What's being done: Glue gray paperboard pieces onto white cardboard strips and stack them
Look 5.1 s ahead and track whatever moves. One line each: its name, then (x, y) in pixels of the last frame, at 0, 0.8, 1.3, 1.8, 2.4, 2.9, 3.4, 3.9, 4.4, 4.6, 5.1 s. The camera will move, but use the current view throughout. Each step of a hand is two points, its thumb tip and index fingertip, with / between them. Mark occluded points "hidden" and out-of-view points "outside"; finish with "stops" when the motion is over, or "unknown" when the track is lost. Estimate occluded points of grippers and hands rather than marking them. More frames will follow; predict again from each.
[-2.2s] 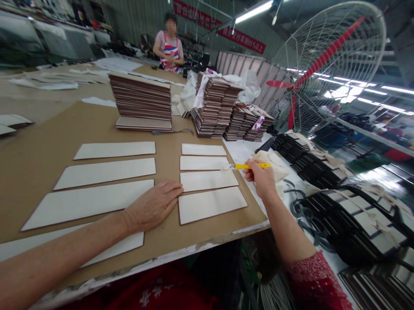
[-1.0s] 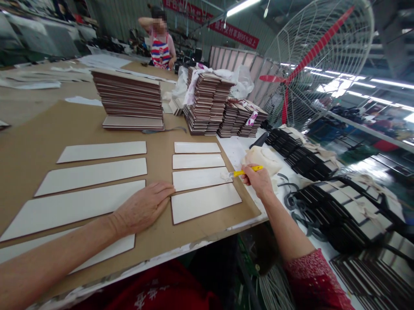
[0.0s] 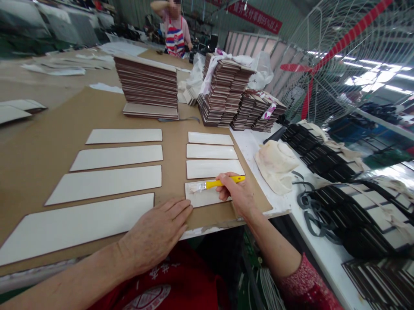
yellow-handled glue brush: (217, 183) (261, 181) (249, 185) (227, 196) (268, 191) (262, 188) (226, 200) (262, 192) (190, 125) (155, 114) (116, 112)
left hand: (185, 224)/(193, 211) (186, 228)/(193, 209) (186, 226)/(193, 210) (185, 227)/(189, 212) (185, 228)/(189, 212) (185, 228)/(190, 212) (185, 227)/(190, 212) (186, 228)/(192, 214) (121, 161)/(130, 156) (95, 144)/(106, 144) (97, 146)/(101, 144)
right hand: (221, 174)/(217, 181) (263, 174)/(261, 179) (258, 179)/(253, 182) (230, 187)/(228, 193) (272, 183)/(269, 188) (264, 183)/(260, 186) (230, 200)/(224, 200) (266, 186)/(262, 189) (194, 115)/(191, 124) (155, 101)/(155, 112) (118, 107)/(115, 109)

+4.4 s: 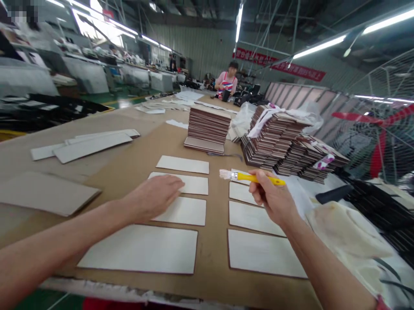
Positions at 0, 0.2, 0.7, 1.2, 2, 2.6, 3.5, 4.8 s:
yellow-handled glue brush: (249, 177) (217, 159) (184, 149) (180, 153) (211, 156) (202, 152) (200, 158) (215, 161)
left hand: (180, 194)/(185, 189) (162, 172)/(167, 171) (163, 173)/(164, 170) stops
right hand: (258, 171)/(249, 174) (222, 151)/(216, 156) (186, 146)/(183, 147) (181, 150)/(179, 151) (209, 153)/(208, 155) (207, 149)/(203, 149) (199, 156)/(198, 158) (214, 156)/(214, 159)

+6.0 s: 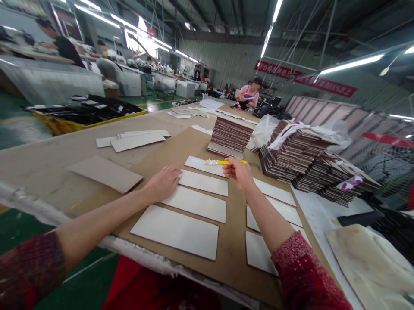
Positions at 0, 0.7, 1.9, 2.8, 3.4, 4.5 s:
yellow-handled glue brush: (225, 163) (198, 170) (237, 176) (215, 180) (241, 188) outside
left hand: (179, 177)/(183, 174) (176, 185)/(178, 185) (175, 185)/(178, 184) stops
right hand: (229, 160)/(225, 161) (199, 167)/(197, 169) (239, 172)/(236, 173) (217, 177)/(215, 180) (242, 183)/(241, 186) outside

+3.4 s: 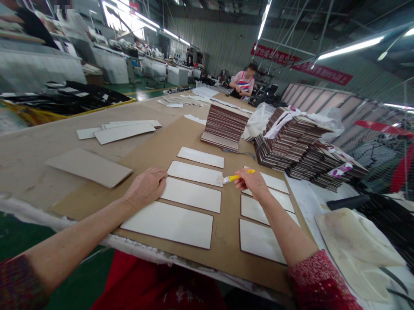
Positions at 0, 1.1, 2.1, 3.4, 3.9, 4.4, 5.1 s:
yellow-handled glue brush: (235, 177) outside (379, 296) hidden (250, 186) (226, 163) (186, 177)
right hand: (237, 173)/(235, 176) outside (379, 293)/(374, 293) unknown

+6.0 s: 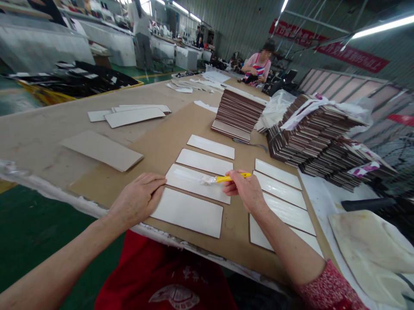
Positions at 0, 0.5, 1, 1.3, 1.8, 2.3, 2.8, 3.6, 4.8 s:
yellow-handled glue brush: (226, 178) (251, 188) (199, 175) (193, 177) (233, 191) (258, 194) (202, 191) (194, 199) (188, 199)
left hand: (164, 188)/(169, 183) (163, 188)/(168, 183) (155, 189)/(165, 186) (155, 189)/(165, 187) (156, 189)/(164, 188) (157, 190)/(166, 188) (138, 211)/(150, 206) (137, 215)/(147, 210) (131, 215)/(141, 210)
right hand: (229, 173)/(225, 175) (255, 181)/(251, 183) (203, 168)/(201, 172) (195, 172)/(192, 175) (236, 185)/(232, 188) (261, 188)/(257, 190) (209, 183)/(204, 188) (197, 192)/(194, 197) (197, 198)/(193, 198)

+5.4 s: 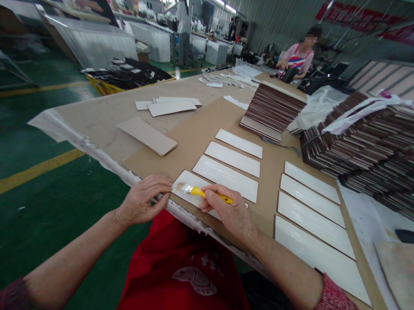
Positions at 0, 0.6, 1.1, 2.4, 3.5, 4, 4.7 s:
yellow-handled glue brush: (201, 193) (238, 213) (274, 235) (262, 217) (260, 190) (261, 191) (291, 197)
left hand: (167, 195)/(174, 192) (167, 196)/(173, 193) (167, 195)/(172, 193) (167, 195)/(172, 193) (190, 174)/(197, 171) (200, 180)/(209, 180) (193, 175)/(201, 174)
right hand: (207, 190)/(200, 192) (244, 208)/(236, 214) (281, 230)/(271, 232) (268, 211)/(259, 215) (263, 184)/(257, 186) (264, 187)/(259, 188) (295, 192)/(287, 192)

